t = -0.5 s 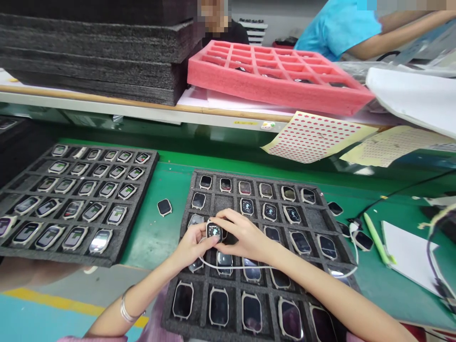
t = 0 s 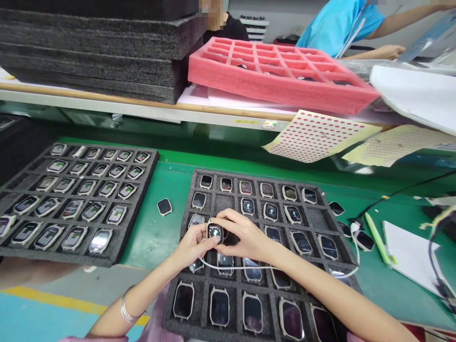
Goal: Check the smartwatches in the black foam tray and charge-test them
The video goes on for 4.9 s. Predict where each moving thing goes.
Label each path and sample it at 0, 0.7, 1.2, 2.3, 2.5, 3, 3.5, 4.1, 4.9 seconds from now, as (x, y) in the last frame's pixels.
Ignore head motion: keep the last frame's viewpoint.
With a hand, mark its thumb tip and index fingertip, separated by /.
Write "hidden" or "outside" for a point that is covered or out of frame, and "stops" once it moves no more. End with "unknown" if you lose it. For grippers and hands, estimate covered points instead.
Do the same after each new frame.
silver square smartwatch: (215, 232) (216, 231) (220, 223) (216, 231) (216, 229) (213, 232) (213, 231) (212, 239) (212, 233)
left hand: (222, 237)/(218, 238) (223, 238)/(220, 237) (224, 236)/(225, 236) (223, 246)/(218, 245) (225, 254)/(219, 246) (217, 238)/(217, 238) (216, 234)/(215, 239) (214, 246)/(220, 247) (217, 239)/(218, 241)
right hand: (219, 242)/(210, 225) (220, 242)/(210, 222) (223, 234)/(215, 212) (217, 244)/(212, 222) (218, 243)/(212, 220) (215, 245)/(210, 221) (214, 248)/(209, 220) (221, 243)/(212, 230) (218, 253)/(209, 223)

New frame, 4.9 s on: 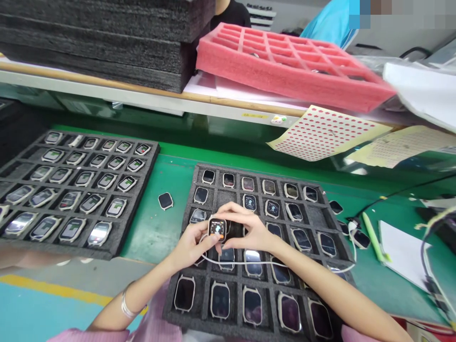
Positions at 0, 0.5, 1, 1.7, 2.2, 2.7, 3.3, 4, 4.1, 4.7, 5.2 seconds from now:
silver square smartwatch: (217, 229) (223, 199) stops
silver square smartwatch: (201, 195) (201, 195) (202, 193) (196, 232) (194, 237) (192, 233) (193, 230) (198, 237) (198, 236) (196, 239) (196, 242)
left hand: (221, 235)/(222, 237) (215, 239)/(215, 238) (208, 235)/(205, 236) (205, 237)/(207, 232) (201, 239)/(206, 231) (197, 236)/(201, 241) (196, 230)/(203, 237) (207, 247)/(208, 237) (211, 254)/(210, 239) (202, 246)/(207, 246) (201, 247)/(207, 244)
right hand: (222, 249)/(213, 219) (224, 204)/(222, 188) (198, 201)/(197, 188) (198, 241)/(188, 222) (195, 249)/(186, 223) (196, 244)/(185, 220) (199, 224)/(189, 213) (203, 252)/(191, 224) (204, 246)/(193, 223) (201, 247)/(191, 230) (204, 249)/(191, 231)

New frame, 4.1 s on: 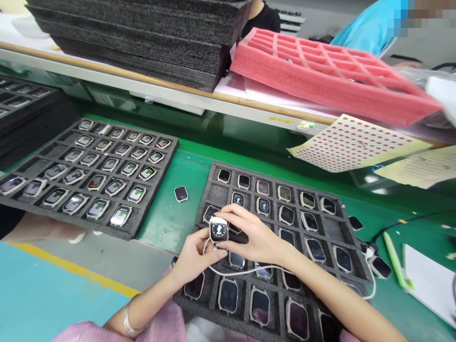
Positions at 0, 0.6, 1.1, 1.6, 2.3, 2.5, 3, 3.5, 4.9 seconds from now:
silver square smartwatch: (219, 230) (215, 233) (215, 235) (215, 237) (226, 210) (218, 193) stops
silver square smartwatch: (211, 213) (211, 213) (211, 213) (211, 213) (211, 213) (211, 213) (211, 217) (212, 241) (210, 250)
black charging dock with white cable: hidden hidden hidden hidden (217, 233) (216, 236) (209, 239) hidden hidden
left hand: (227, 250)/(225, 236) (218, 241)/(221, 242) (217, 242)/(223, 240) (218, 248)/(220, 248) (223, 242)/(225, 242) (224, 248)/(224, 244) (216, 251)/(219, 243) (220, 251)/(220, 239) (214, 256)/(217, 250)
right hand: (221, 241)/(212, 218) (218, 242)/(210, 224) (220, 244)/(210, 225) (220, 248)/(210, 228) (223, 217)/(221, 202) (218, 199)/(219, 186) (209, 224)/(210, 214) (219, 247)/(207, 228) (215, 260)/(205, 240)

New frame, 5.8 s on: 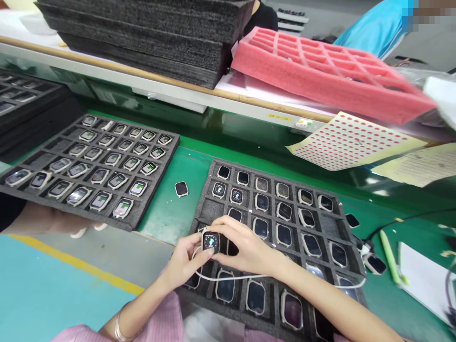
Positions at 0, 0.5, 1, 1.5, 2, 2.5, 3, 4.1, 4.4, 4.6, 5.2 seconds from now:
silver square smartwatch: (210, 242) (210, 243) (208, 241) (208, 238) (213, 274) (232, 334) (230, 254) (229, 262) (229, 254) (230, 253) (247, 243)
left hand: (213, 249)/(216, 245) (212, 249)/(213, 248) (210, 248)/(213, 244) (208, 243)/(208, 251) (209, 263)/(222, 271) outside/(239, 327) (234, 256)/(231, 257) (229, 263)/(232, 270) (235, 258)/(232, 257) (236, 258)/(232, 254) (234, 259)/(237, 252)
right hand: (215, 253)/(206, 232) (214, 254)/(205, 231) (211, 255)/(205, 231) (209, 251)/(206, 227) (215, 265)/(209, 254) (228, 328)/(224, 298) (230, 262)/(224, 241) (237, 266)/(228, 250) (239, 271)/(226, 243) (237, 276)/(226, 242) (245, 253)/(240, 234)

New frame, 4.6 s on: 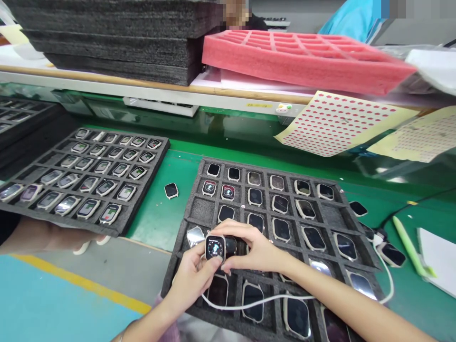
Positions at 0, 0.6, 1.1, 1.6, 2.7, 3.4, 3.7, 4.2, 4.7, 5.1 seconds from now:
silver square smartwatch: (215, 248) (231, 234) (218, 247) (215, 254) (213, 265) (221, 237) (204, 209) stops
silver square smartwatch: (227, 214) (227, 214) (227, 214) (227, 214) (227, 214) (227, 214) (229, 213) (232, 213) (230, 235) (228, 241)
black charging dock with white cable: hidden (217, 242) hidden hidden hidden (214, 251) (217, 250) (223, 229) hidden hidden
left hand: (223, 253)/(222, 251) (221, 255)/(227, 248) (225, 258)/(228, 246) (222, 259)/(226, 247) (219, 277)/(224, 278) (226, 261)/(226, 253) (225, 261)/(226, 258) (235, 245)/(233, 232) (245, 246)/(241, 238) (238, 247)/(235, 245)
right hand: (224, 273)/(210, 236) (231, 247)/(225, 227) (226, 255)/(212, 238) (220, 264)/(209, 243) (225, 279)/(211, 255) (222, 248)/(213, 225) (207, 219)/(205, 200) (233, 222)/(229, 204) (239, 243)/(223, 226) (231, 254)/(221, 228)

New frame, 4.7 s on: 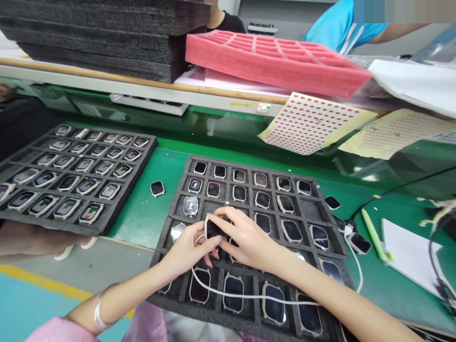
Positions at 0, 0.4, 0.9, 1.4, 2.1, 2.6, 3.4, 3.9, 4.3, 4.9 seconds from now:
silver square smartwatch: (213, 228) (210, 234) (211, 237) (211, 238) (210, 239) (215, 209) (216, 215) stops
silver square smartwatch: (239, 216) (239, 216) (239, 216) (239, 216) (239, 216) (240, 220) (244, 228) (235, 233) (236, 239) (236, 241)
black charging dock with white cable: hidden hidden hidden hidden hidden (212, 235) (231, 228) hidden hidden hidden
left hand: (225, 237)/(223, 231) (218, 239)/(217, 237) (218, 241)/(215, 242) (219, 243)/(217, 240) (218, 243)/(216, 243) (223, 257)/(221, 239) (241, 253)/(244, 238) (248, 238)/(242, 240) (246, 245)/(241, 247) (243, 248)/(243, 243)
right hand: (221, 236)/(206, 220) (212, 246)/(203, 221) (213, 249)/(205, 223) (213, 248)/(205, 222) (213, 249)/(205, 225) (216, 218)/(211, 201) (247, 236)/(241, 215) (236, 245)/(229, 222) (237, 253)/(231, 226) (236, 255)/(231, 228)

